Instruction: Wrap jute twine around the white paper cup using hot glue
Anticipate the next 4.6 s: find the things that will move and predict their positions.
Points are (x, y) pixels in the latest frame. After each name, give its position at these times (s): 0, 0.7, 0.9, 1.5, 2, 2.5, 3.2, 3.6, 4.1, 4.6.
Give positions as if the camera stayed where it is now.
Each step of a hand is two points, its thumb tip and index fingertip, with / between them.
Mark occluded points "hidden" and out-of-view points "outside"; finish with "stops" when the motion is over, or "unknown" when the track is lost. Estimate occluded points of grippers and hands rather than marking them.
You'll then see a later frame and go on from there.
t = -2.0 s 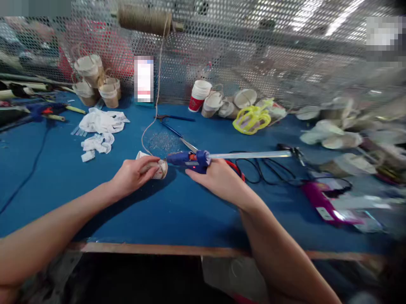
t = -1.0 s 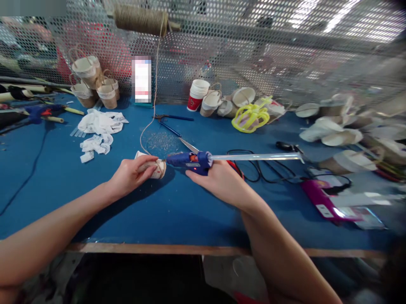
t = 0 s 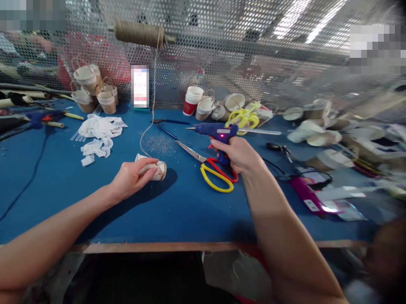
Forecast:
white paper cup: (154, 169) (157, 173) (159, 177) (160, 181) (161, 183) (161, 185) (159, 183) (157, 182) (157, 180) (152, 168)
blue hot glue gun: (219, 133) (205, 140) stops
jute twine strand: (154, 110) (152, 108) (154, 110) (174, 109) (170, 112) (167, 113) (165, 113) (164, 113) (163, 114) (158, 110)
left hand: (154, 168)/(158, 162) (158, 176)/(166, 169) (161, 182)/(169, 172) (159, 173)/(164, 167) (160, 178)/(167, 172) (158, 182)/(167, 177) (157, 184)/(163, 179) (155, 178)/(161, 175) (154, 174)/(160, 170) (152, 157)/(154, 156)
right hand: (209, 141)/(213, 145) (199, 140)/(203, 144) (177, 141)/(176, 152) (179, 146)/(177, 151) (174, 149)/(174, 155) (172, 155)/(171, 162) (165, 162)/(165, 169) (161, 163)/(166, 171) (160, 163)/(164, 170) (161, 167)/(165, 170)

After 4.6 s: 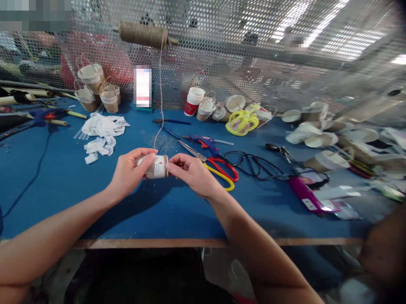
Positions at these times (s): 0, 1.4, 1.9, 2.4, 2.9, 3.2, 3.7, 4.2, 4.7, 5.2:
white paper cup: (155, 166) (163, 172) (164, 177) (163, 175) (159, 168) stops
blue hot glue gun: (206, 143) (206, 143) (206, 143) (206, 143) (207, 136) (213, 138) (206, 159) (205, 161) (205, 163) (205, 164)
left hand: (156, 156)/(158, 154) (164, 171)/(170, 159) (166, 176)/(172, 165) (163, 173)/(169, 168) (158, 165)/(163, 162) stops
right hand: (165, 166)/(168, 169) (180, 153)/(171, 153) (178, 153)/(160, 159) (197, 140)/(193, 141) (207, 147)/(207, 142) (202, 151)/(203, 150) (195, 172)/(203, 179) (196, 174)/(207, 182) (196, 175)/(212, 184) (197, 175)/(211, 183)

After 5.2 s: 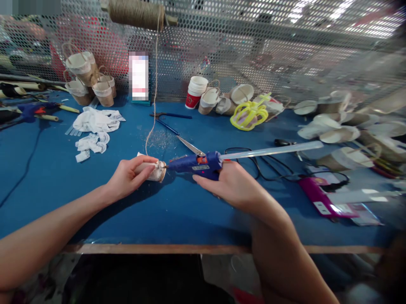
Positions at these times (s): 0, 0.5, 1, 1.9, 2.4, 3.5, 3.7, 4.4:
blue hot glue gun: (202, 165) (202, 168) (201, 161) (198, 160) (202, 165) (195, 157) (204, 143) (201, 138)
left hand: (153, 166)/(158, 163) (153, 166)/(158, 164) (152, 167)/(158, 163) (153, 168)/(158, 163) (153, 166)/(157, 164) (153, 167)/(158, 163) (153, 166)/(157, 162) (157, 182)/(163, 175)
right hand: (194, 175)/(209, 184) (195, 177)/(206, 184) (193, 172)/(207, 181) (191, 170)/(206, 183) (195, 176)/(211, 183) (188, 169)/(193, 176) (194, 154)/(198, 152) (196, 135)/(199, 139)

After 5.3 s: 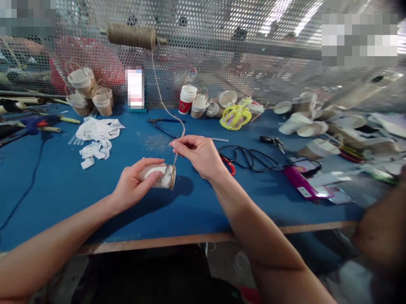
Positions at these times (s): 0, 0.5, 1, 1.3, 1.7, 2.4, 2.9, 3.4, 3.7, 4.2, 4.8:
white paper cup: (159, 176) (159, 177) (160, 179) (160, 179) (159, 178) (158, 177) (152, 166) (150, 158) (150, 163) (154, 171) (157, 173)
jute twine strand: (166, 110) (168, 109) (166, 110) (164, 110) (164, 110) (162, 110) (155, 109) stops
left hand: (159, 172)/(163, 163) (160, 173)/(165, 165) (160, 179)/(167, 171) (159, 180)/(166, 172) (160, 181)/(165, 173) (156, 172)/(159, 166) (150, 159)/(153, 155) (151, 158)/(146, 138) (153, 159)/(154, 149) (158, 167)/(162, 158) (159, 167)/(161, 166)
right hand: (171, 144)/(171, 147) (170, 146)/(171, 151) (165, 155)/(166, 156) (164, 157)/(164, 160) (163, 159)/(163, 163) (161, 161)/(162, 165) (169, 147)/(173, 157) (163, 162)/(170, 164) (162, 173)/(167, 173) (161, 164)/(157, 164) (214, 127)/(210, 132)

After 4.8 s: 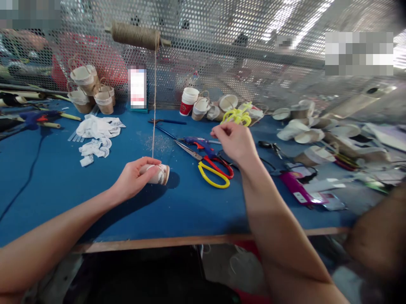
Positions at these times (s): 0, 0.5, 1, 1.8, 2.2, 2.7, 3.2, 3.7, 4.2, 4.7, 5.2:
blue hot glue gun: (201, 144) (202, 137) (199, 154) (192, 165) stops
left hand: (159, 167)/(160, 167) (158, 166)/(159, 165) (153, 161)/(154, 161) stops
right hand: (215, 130)/(211, 135) (204, 147)/(203, 147) (186, 165)/(188, 170) (187, 175)/(198, 179) (189, 174)/(195, 178) stops

